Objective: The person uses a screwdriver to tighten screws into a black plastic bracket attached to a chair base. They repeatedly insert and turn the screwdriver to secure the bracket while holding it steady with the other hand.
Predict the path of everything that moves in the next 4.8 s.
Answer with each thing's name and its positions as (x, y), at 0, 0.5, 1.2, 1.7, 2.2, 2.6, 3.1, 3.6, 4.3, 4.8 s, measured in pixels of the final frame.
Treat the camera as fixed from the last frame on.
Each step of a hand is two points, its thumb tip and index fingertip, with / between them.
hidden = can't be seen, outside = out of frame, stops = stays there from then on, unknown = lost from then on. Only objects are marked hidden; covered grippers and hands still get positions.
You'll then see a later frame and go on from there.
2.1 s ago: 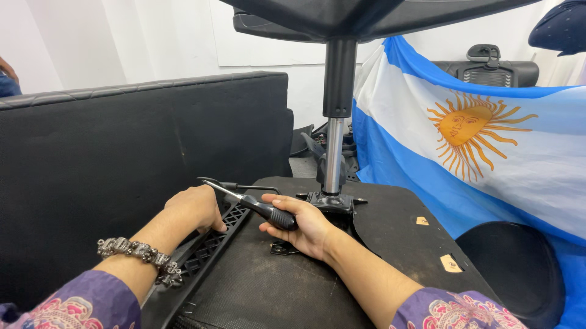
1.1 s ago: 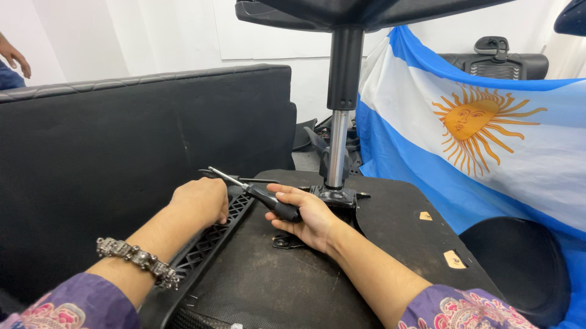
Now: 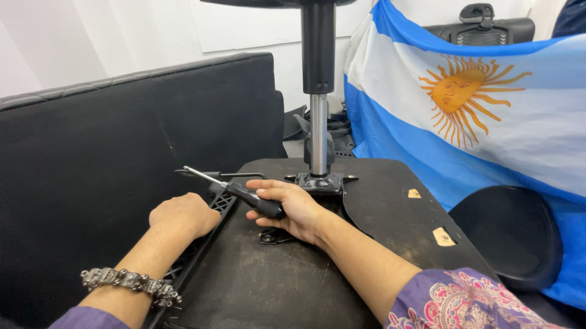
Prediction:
left hand: (210, 217)/(198, 226) (203, 220)/(193, 223) (208, 214)/(197, 220) (200, 219)/(194, 212) (202, 215)/(194, 216) (210, 214)/(196, 223) (203, 221)/(188, 225) (208, 213)/(195, 224) (204, 219)/(199, 219) (202, 217)/(186, 217)
right hand: (261, 191)/(249, 186) (259, 192)/(245, 186) (259, 192)/(246, 188) (261, 192)/(246, 188) (262, 192)/(247, 188) (261, 191)/(247, 187) (259, 190)/(246, 186) (261, 190)/(246, 186) (258, 178)/(253, 177) (260, 181)/(253, 181)

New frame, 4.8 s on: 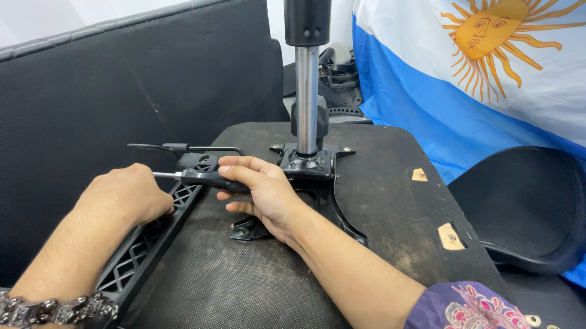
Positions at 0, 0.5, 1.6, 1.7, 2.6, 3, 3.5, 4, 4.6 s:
black-handled screwdriver: (196, 177) (193, 177) (185, 166) (180, 163) (123, 137) (110, 134) (114, 131) (112, 131) (127, 127)
left hand: (163, 208)/(145, 208) (162, 210)/(150, 212) (201, 217)/(177, 224) (200, 217)/(176, 223) (183, 188)/(161, 182) (121, 149)/(133, 140) (95, 143)/(137, 136) (127, 143)/(144, 151) (128, 136)/(135, 138)
right hand: (224, 168)/(219, 166) (227, 168)/(221, 167) (183, 123)/(217, 121) (181, 115)/(214, 114) (83, 116)/(120, 83) (29, 88)/(105, 52) (66, 85)/(79, 65) (61, 100)/(86, 48) (85, 90)/(129, 58)

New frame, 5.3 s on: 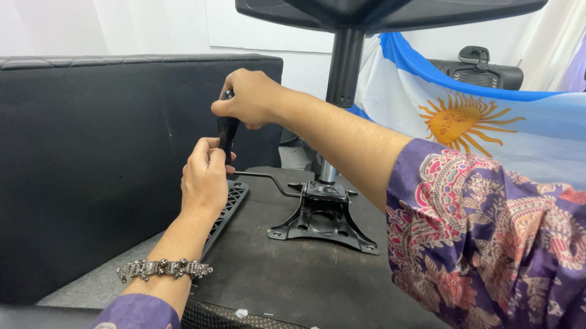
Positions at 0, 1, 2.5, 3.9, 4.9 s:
black-handled screwdriver: (225, 143) (226, 153) (238, 170) (267, 183) (270, 182)
left hand: (219, 148)/(228, 148) (207, 150)/(231, 173) (184, 149)/(195, 160) (213, 205)/(210, 206) (226, 212)/(221, 210)
right hand: (218, 109)/(231, 108) (206, 121)/(240, 119) (253, 157)/(258, 150) (262, 200)/(264, 205) (263, 196)/(265, 202)

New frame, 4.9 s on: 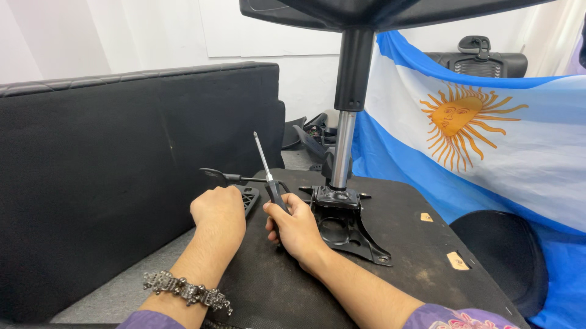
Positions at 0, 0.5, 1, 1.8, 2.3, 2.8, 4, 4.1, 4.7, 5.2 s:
black-handled screwdriver: (273, 188) (273, 188) (272, 188) (272, 190) (271, 188) (264, 190) (252, 158) (249, 159) (243, 159) (230, 155)
left hand: (230, 221)/(225, 219) (224, 212)/(223, 213) (225, 207)/(222, 207) (227, 210)/(223, 210) (257, 237)/(222, 236) (254, 238)/(222, 231) (253, 237)/(221, 226) stops
right hand: (266, 204)/(269, 210) (267, 203)/(271, 210) (267, 205)/(270, 209) (265, 206)/(269, 211) (266, 203)/(270, 209) (271, 208)/(268, 201) (244, 127)/(263, 107) (241, 128)/(259, 106) (234, 128)/(251, 108) (226, 116)/(231, 99)

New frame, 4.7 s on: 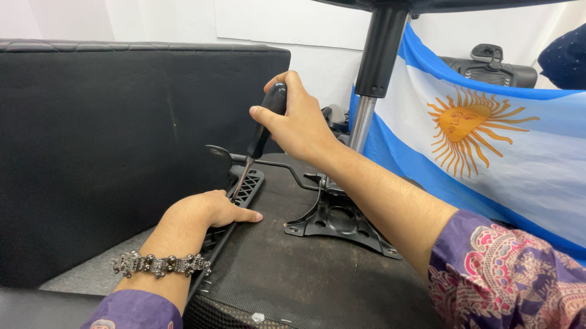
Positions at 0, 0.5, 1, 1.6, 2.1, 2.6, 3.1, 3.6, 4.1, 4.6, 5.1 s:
black-handled screwdriver: (258, 142) (244, 137) (246, 139) (238, 141) (241, 143) (244, 143) (245, 144) (247, 144) (243, 145) (241, 145) (245, 145)
right hand: (253, 110)/(270, 90) (244, 97)/(248, 81) (235, 100)/(243, 94) (214, 109)/(218, 83) (221, 118)/(231, 92) (226, 117)/(234, 93) (226, 124)/(253, 111) (225, 117)/(258, 112) (221, 115)/(255, 109) (215, 110)/(254, 110) (230, 124)/(241, 102)

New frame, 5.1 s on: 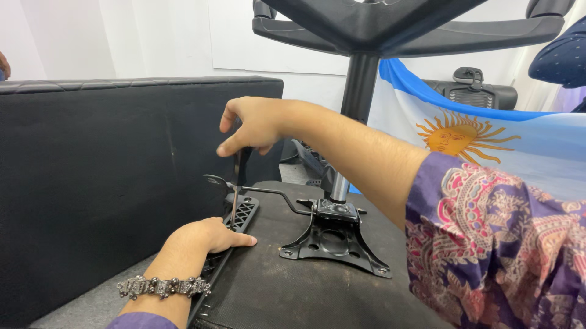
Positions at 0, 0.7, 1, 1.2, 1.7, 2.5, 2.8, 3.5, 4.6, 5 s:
black-handled screwdriver: (240, 171) (242, 170) (249, 172) (250, 171) (275, 188) (233, 162) (221, 154) (250, 161) (243, 167) (241, 164)
left hand: (253, 243)/(220, 233) (257, 249)/(224, 241) (255, 247)/(222, 241) (255, 249)/(223, 241) (252, 241)/(219, 243) (248, 242)/(212, 243) (248, 239)/(206, 236) (242, 241)/(204, 232) stops
right hand: (226, 152)/(235, 131) (224, 136)/(259, 134) (251, 149)/(253, 129) (253, 148)/(254, 127) (287, 152)/(298, 150) (222, 127)/(236, 114) (194, 106)/(220, 93) (238, 119)/(258, 116) (235, 130)/(248, 126) (229, 130)/(247, 115)

